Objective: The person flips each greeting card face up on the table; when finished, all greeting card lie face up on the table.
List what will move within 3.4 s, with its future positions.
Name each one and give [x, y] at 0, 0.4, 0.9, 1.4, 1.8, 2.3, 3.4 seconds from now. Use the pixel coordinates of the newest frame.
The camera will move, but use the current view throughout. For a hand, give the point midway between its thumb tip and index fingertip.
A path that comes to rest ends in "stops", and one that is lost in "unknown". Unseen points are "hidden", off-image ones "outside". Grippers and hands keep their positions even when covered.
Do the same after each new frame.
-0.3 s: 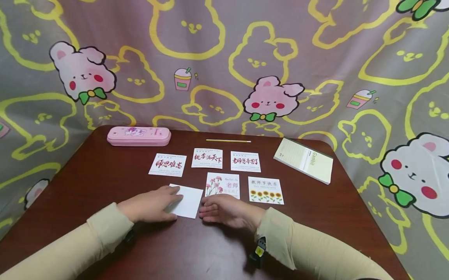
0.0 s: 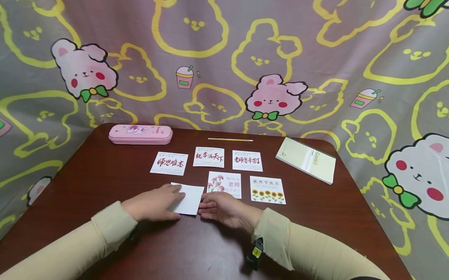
white card with plum blossom design: [186, 199] [186, 193] [185, 183] [186, 175] [180, 178] [174, 183] [174, 191]
left hand: [182, 207] [179, 202] [178, 186] [168, 173] [165, 172] [159, 178] [159, 183]
right hand: [201, 199] [196, 194] [200, 184] [202, 176] [198, 177] [193, 182] [198, 183]

